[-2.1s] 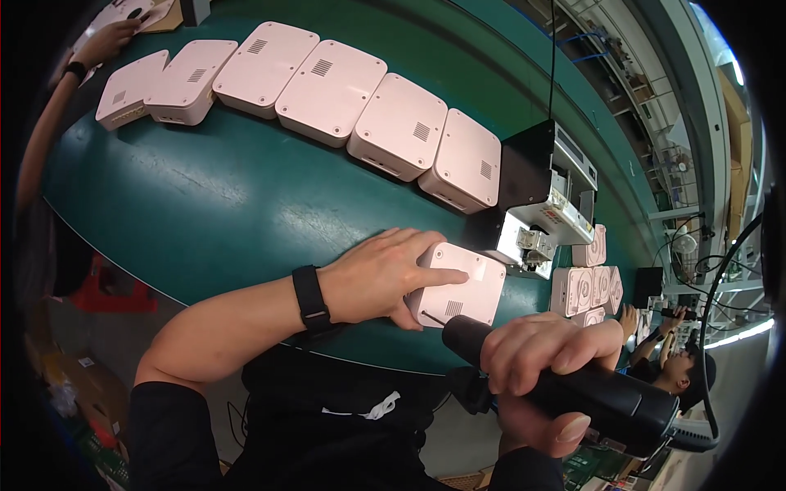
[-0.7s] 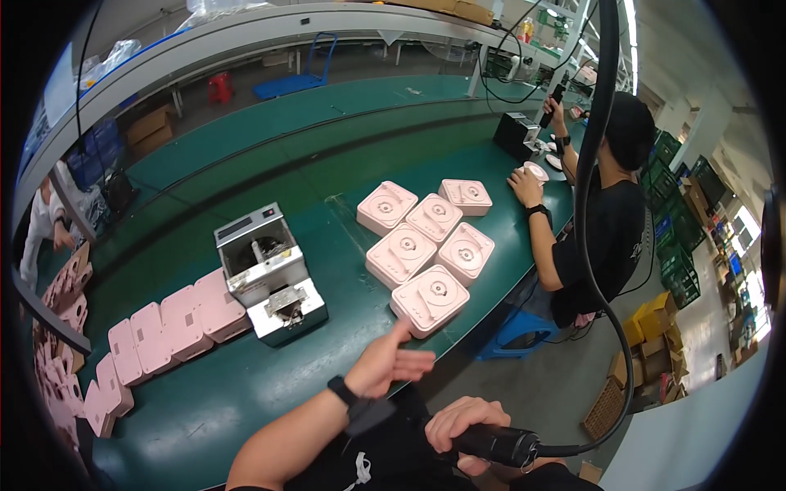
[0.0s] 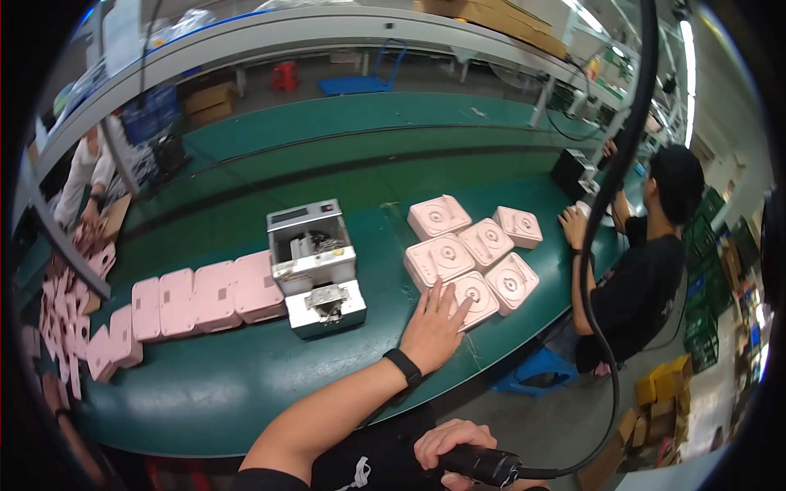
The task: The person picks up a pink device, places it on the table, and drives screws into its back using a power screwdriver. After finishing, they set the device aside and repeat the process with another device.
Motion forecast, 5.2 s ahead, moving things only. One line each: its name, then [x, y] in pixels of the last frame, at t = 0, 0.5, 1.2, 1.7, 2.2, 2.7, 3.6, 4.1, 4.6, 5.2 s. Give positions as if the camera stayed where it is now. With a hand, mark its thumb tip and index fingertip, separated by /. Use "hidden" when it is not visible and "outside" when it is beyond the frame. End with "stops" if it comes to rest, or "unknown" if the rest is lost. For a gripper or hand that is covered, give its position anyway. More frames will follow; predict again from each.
black power screwdriver: [476, 463] [475, 398] [477, 365] [458, 364] [390, 251] [380, 279] [377, 285] [387, 270] [339, 278] [331, 292]
pink device: [101, 355] [101, 355] [152, 406] [321, 370] [320, 368] [317, 367] stops
left hand: [463, 333]/[470, 298] [224, 318]/[213, 298] [169, 429]/[143, 402] [332, 414]/[325, 363] [316, 410]/[310, 354] [312, 407]/[309, 352] unknown
right hand: [443, 483]/[447, 450] [505, 405]/[501, 364] [478, 354]/[480, 336] [449, 355]/[459, 337] [381, 221]/[377, 218] [364, 259]/[366, 251] [364, 275]/[366, 264] [373, 248]/[372, 242] [336, 252]/[332, 247] [315, 283]/[325, 267]

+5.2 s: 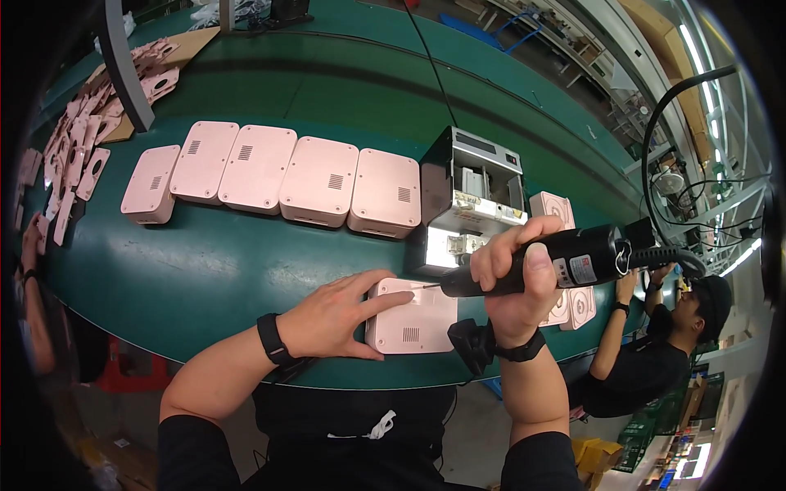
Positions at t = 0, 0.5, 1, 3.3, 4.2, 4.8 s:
black power screwdriver: [534, 264] [567, 258] [571, 253] [556, 329] [589, 267] [577, 247]
right hand: [531, 249]/[527, 231] [571, 233]/[557, 223] [589, 224]/[570, 214] [568, 324]/[554, 301] [614, 250]/[591, 232] [603, 221]/[579, 214]

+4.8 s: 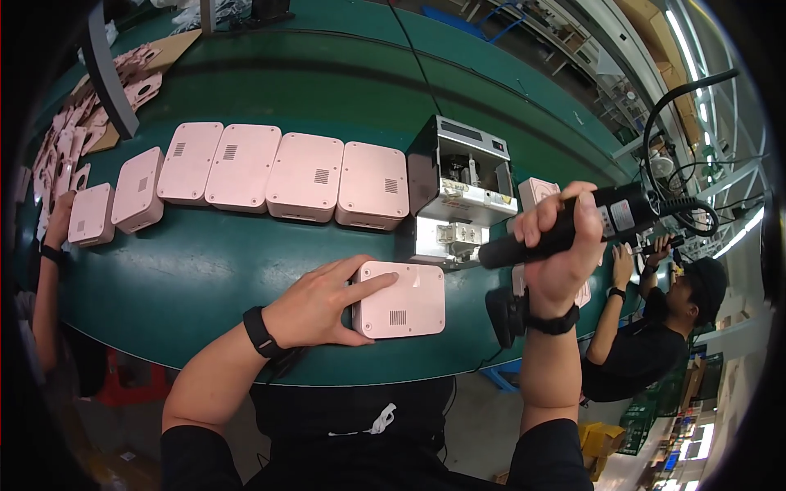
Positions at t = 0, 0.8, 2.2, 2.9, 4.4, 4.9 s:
black power screwdriver: [569, 227] [520, 333] [489, 352] [465, 358] [576, 406] [593, 429]
pink device: [400, 300] [399, 297] [399, 296] [401, 296] [487, 324] [540, 336]
left hand: [366, 337]/[394, 277] [367, 334]/[396, 275] [371, 333]/[398, 276] [373, 335]/[400, 276] [456, 358]/[486, 331] [519, 364]/[541, 342]
right hand: [594, 199]/[569, 193] [531, 350]/[519, 300] [516, 396]/[499, 305] [476, 392]/[468, 313] [566, 417]/[569, 387] [591, 439]/[595, 415]

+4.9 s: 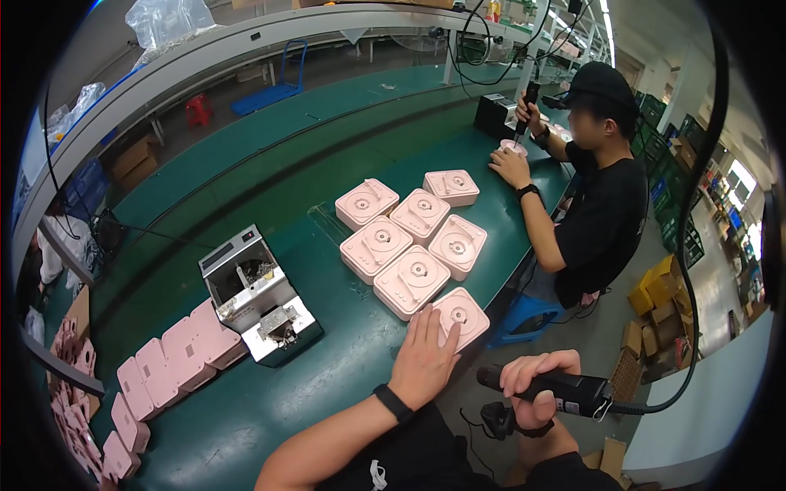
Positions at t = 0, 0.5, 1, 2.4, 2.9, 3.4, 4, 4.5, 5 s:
black power screwdriver: [547, 388] [542, 377] [486, 384] [409, 365] [350, 303] [260, 283] [287, 289] [285, 292] [282, 295]
pink device: [452, 320] [453, 294] [425, 302] stops
pink device: [119, 457] [119, 457] [119, 457] [296, 417] [298, 397] stops
left hand: [457, 356]/[458, 324] [462, 327]/[454, 297] [370, 360]/[348, 326] [332, 460]/[317, 430] [309, 438]/[286, 384] stops
right hand: [544, 406]/[545, 365] [537, 385]/[539, 354] [519, 391]/[502, 347] [401, 366]/[402, 339] [347, 270]/[334, 268] [231, 260]/[239, 262] [265, 269]/[269, 271] [265, 275]/[267, 275] [261, 286]/[266, 278]

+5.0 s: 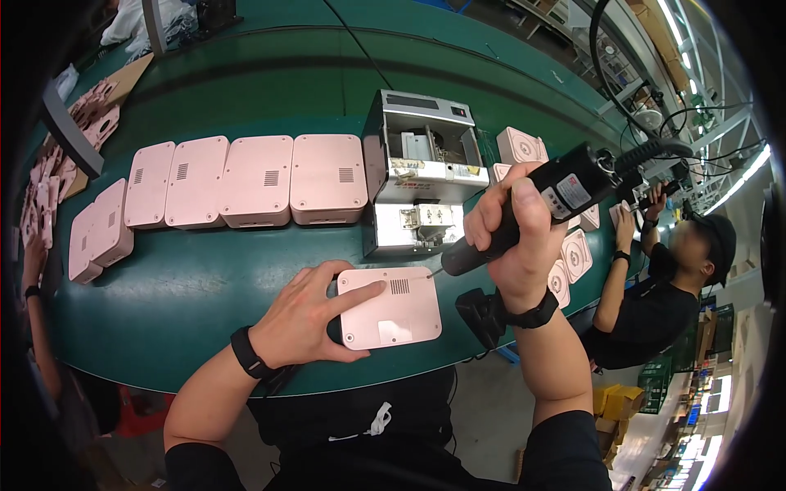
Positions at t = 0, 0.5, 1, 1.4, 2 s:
black power screwdriver: [528, 211] [528, 219] [551, 174] [513, 207] [478, 193]
right hand: [518, 187]/[507, 178] [507, 202]/[495, 189] [547, 140]/[531, 141] [501, 179]/[479, 171] [450, 179]/[439, 168]

